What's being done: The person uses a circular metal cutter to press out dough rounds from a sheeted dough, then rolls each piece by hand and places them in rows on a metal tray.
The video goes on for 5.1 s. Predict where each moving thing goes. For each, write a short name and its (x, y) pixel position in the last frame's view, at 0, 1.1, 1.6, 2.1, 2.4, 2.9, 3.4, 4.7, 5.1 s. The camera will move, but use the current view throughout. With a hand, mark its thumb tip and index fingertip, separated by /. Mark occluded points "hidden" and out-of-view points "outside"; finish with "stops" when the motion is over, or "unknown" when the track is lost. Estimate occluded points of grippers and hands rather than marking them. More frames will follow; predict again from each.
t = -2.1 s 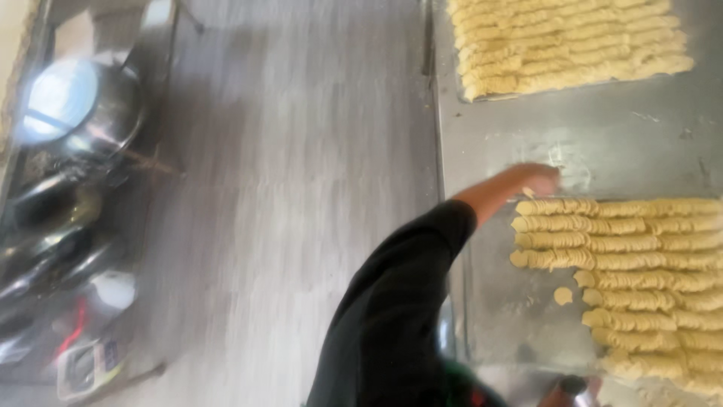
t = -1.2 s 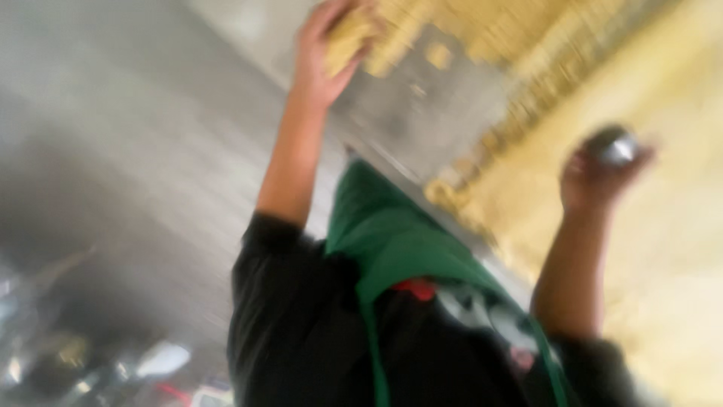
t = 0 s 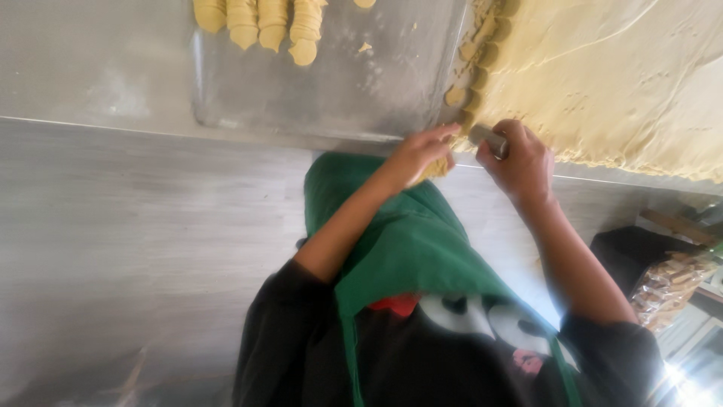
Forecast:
cylindrical metal dough cutter: (488, 139) (504, 118) (583, 120) (529, 133) (622, 111) (484, 128) (484, 121) (480, 106) (487, 112)
stack of dough rounds: (434, 168) (461, 174) (455, 166) (476, 173) (467, 154) (435, 147) (458, 177) (422, 151) (437, 164)
left hand: (448, 145)/(460, 127) (441, 146)/(441, 123) (423, 115)/(459, 107) (430, 103)/(479, 100) (418, 99)/(459, 93) (392, 96)/(435, 87) (449, 137)/(461, 129) (367, 105)/(422, 89) (382, 113)/(442, 101)
right hand: (483, 142)/(497, 132) (536, 100)/(514, 118) (590, 108)/(614, 87) (534, 126)/(556, 115) (633, 99)/(652, 89) (476, 131)/(494, 121) (472, 127)/(488, 107) (473, 111)/(494, 98) (477, 112)/(496, 98)

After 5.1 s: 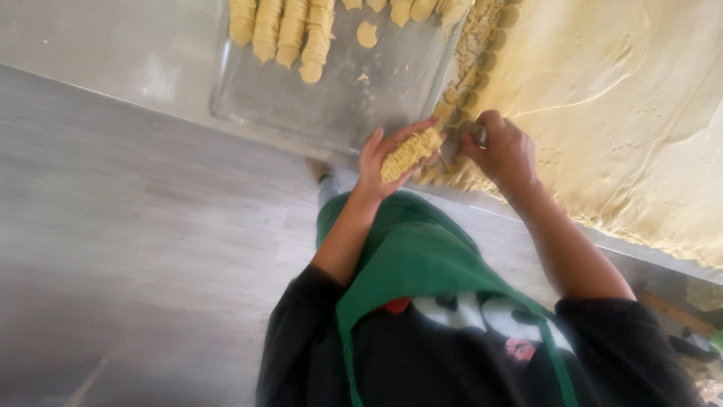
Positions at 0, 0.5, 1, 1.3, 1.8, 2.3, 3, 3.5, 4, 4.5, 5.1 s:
cylindrical metal dough cutter: (474, 135) (452, 129) (530, 132) (515, 75) (499, 111) (494, 133) (532, 135) (529, 130) (486, 130) (439, 126) (432, 137)
stack of dough rounds: (410, 155) (418, 167) (427, 145) (435, 127) (438, 114) (384, 40) (316, 48) stops
stack of dough rounds: hidden hidden hidden hidden hidden hidden (380, 100) (407, 137) (415, 147) stops
left hand: (376, 125)/(431, 121) (408, 145)/(434, 134) (514, 146)/(525, 120) (411, 125)/(463, 87) (412, 87)/(456, 75) (385, 53)/(384, 18) (382, 111)/(382, 97) (400, 139)/(404, 125) (414, 153)/(417, 128) (411, 160)/(415, 144) (419, 163)/(419, 135)
right hand: (465, 134)/(482, 122) (453, 147)/(462, 117) (558, 106)/(531, 105) (526, 59)/(545, 55) (517, 82)/(491, 70) (508, 115)/(499, 95) (561, 121)/(539, 106) (563, 118)/(542, 110) (511, 112)/(486, 124) (461, 115)/(441, 123) (451, 128)/(434, 138)

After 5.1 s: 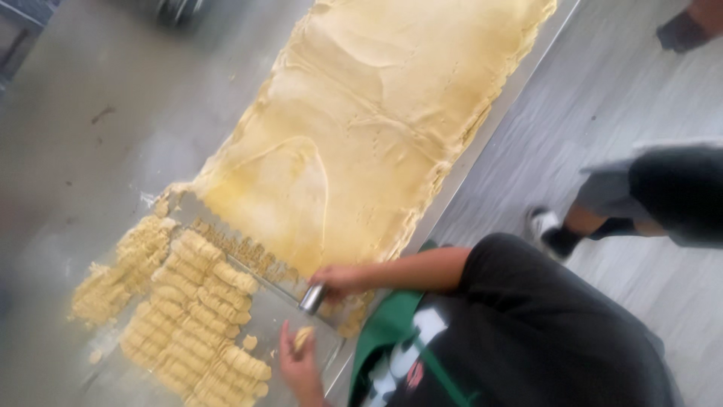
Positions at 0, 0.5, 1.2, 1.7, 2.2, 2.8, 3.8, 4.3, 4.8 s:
cylindrical metal dough cutter: (313, 297) (309, 283) (298, 255) (277, 296) (290, 289) (295, 261) (274, 276) (279, 265) (264, 278)
stack of dough rounds: (302, 338) hidden hidden (264, 382) (318, 319) (313, 309) (295, 306) (328, 284) (298, 304)
left hand: (312, 335)/(294, 325) outside outside (250, 380)/(247, 359) (301, 311)/(302, 293) (301, 295)/(296, 274) (283, 304)/(283, 286) (314, 282)/(302, 265) (290, 294)/(290, 279)
right hand: (311, 280)/(316, 293) (309, 262)/(306, 273) (300, 235)/(293, 239) (282, 300)/(271, 290) (283, 293)/(278, 283) (280, 250)/(285, 252) (274, 281)/(268, 269) (292, 273)/(272, 262) (261, 285)/(262, 270)

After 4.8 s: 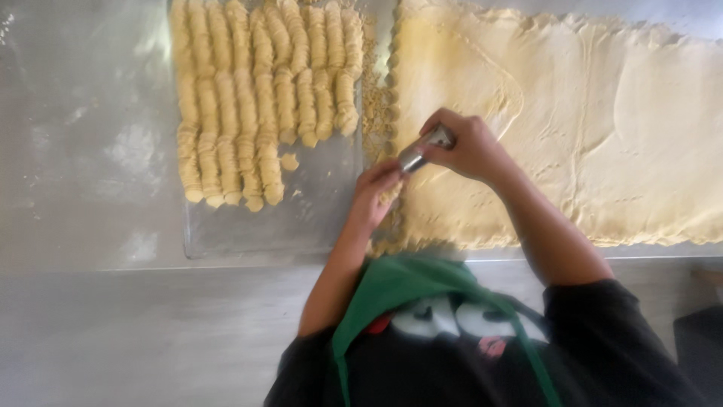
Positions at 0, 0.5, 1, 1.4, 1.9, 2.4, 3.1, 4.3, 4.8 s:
cylindrical metal dough cutter: (425, 149) (425, 146) (416, 144) (411, 151) (405, 150) (430, 124) (399, 179) (486, 163) (425, 132)
stack of dough rounds: (390, 192) (377, 183) (379, 195) (384, 197) (403, 194) (390, 165) (371, 178) (294, 166) (294, 166)
left hand: (397, 180)/(403, 170) (367, 174)/(379, 156) (356, 178)/(385, 174) (360, 179)/(390, 169) (382, 163)/(396, 154) (366, 142)/(402, 135) (340, 166)/(370, 149) (405, 162)/(405, 157) (395, 208)/(397, 191)
right hand: (420, 151)/(426, 142) (421, 151)/(433, 135) (408, 152)/(418, 138) (404, 153)/(412, 142) (402, 147)/(408, 139) (426, 120)/(439, 105) (399, 161)/(388, 149) (509, 147)/(489, 146) (420, 135)/(434, 120)

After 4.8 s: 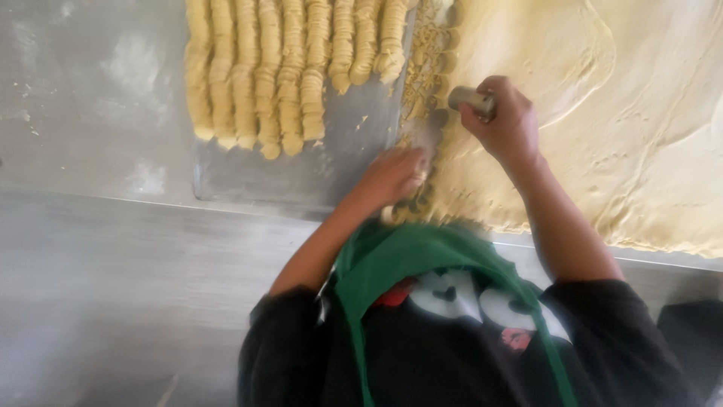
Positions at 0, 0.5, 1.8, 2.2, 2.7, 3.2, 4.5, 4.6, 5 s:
cylindrical metal dough cutter: (471, 102) (446, 106) (465, 92) (452, 88) (452, 90) (475, 100) (461, 83) (464, 93) (492, 89)
stack of dough rounds: (419, 176) (402, 156) (402, 138) (411, 139) (421, 143) (410, 129) (424, 136) (429, 146) (439, 134)
left hand: (414, 180)/(420, 162) (423, 132)/(432, 145) (419, 117)/(422, 109) (420, 120)/(442, 124) (436, 130)/(428, 96) (428, 109)/(451, 90) (423, 94)/(441, 81) (435, 96)/(453, 88) (409, 85)/(463, 80)
right hand: (465, 104)/(486, 89) (432, 95)/(446, 91) (458, 94)/(477, 80) (442, 80)/(456, 79) (454, 87)/(461, 77) (474, 93)/(493, 76) (471, 73)/(469, 78) (489, 66)/(475, 79) (488, 83)/(511, 62)

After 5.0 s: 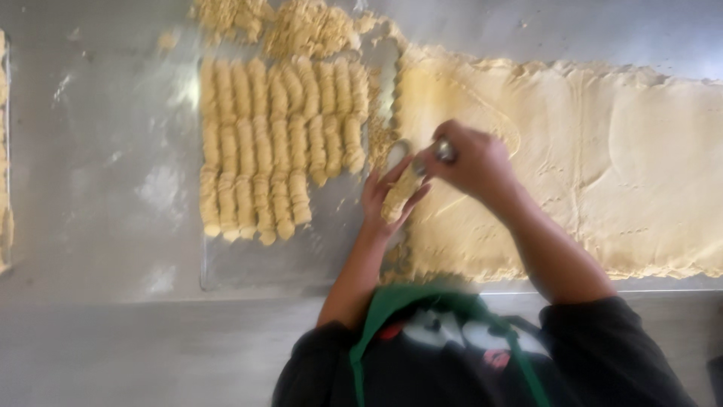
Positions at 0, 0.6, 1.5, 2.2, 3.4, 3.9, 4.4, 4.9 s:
cylindrical metal dough cutter: (434, 157) (414, 200) (412, 135) (403, 141) (406, 133) (395, 132) (421, 141) (456, 117)
stack of dough rounds: (400, 193) (325, 210) (297, 228) stops
stack of dough rounds: hidden hidden hidden hidden (392, 181) (394, 179) (404, 171) (394, 162)
left hand: (372, 167)/(413, 157) (321, 207)/(326, 188) (400, 223)/(397, 220) (400, 169)/(405, 163) (386, 168)/(394, 159) (385, 158)/(400, 146) (412, 168)/(407, 142) (390, 157)/(399, 137)
right hand: (429, 154)/(441, 137) (414, 183)/(402, 175) (407, 136)/(417, 123) (392, 143)/(404, 129) (401, 134)/(412, 118) (389, 135)/(396, 119) (429, 119)/(419, 130) (445, 116)/(460, 103)

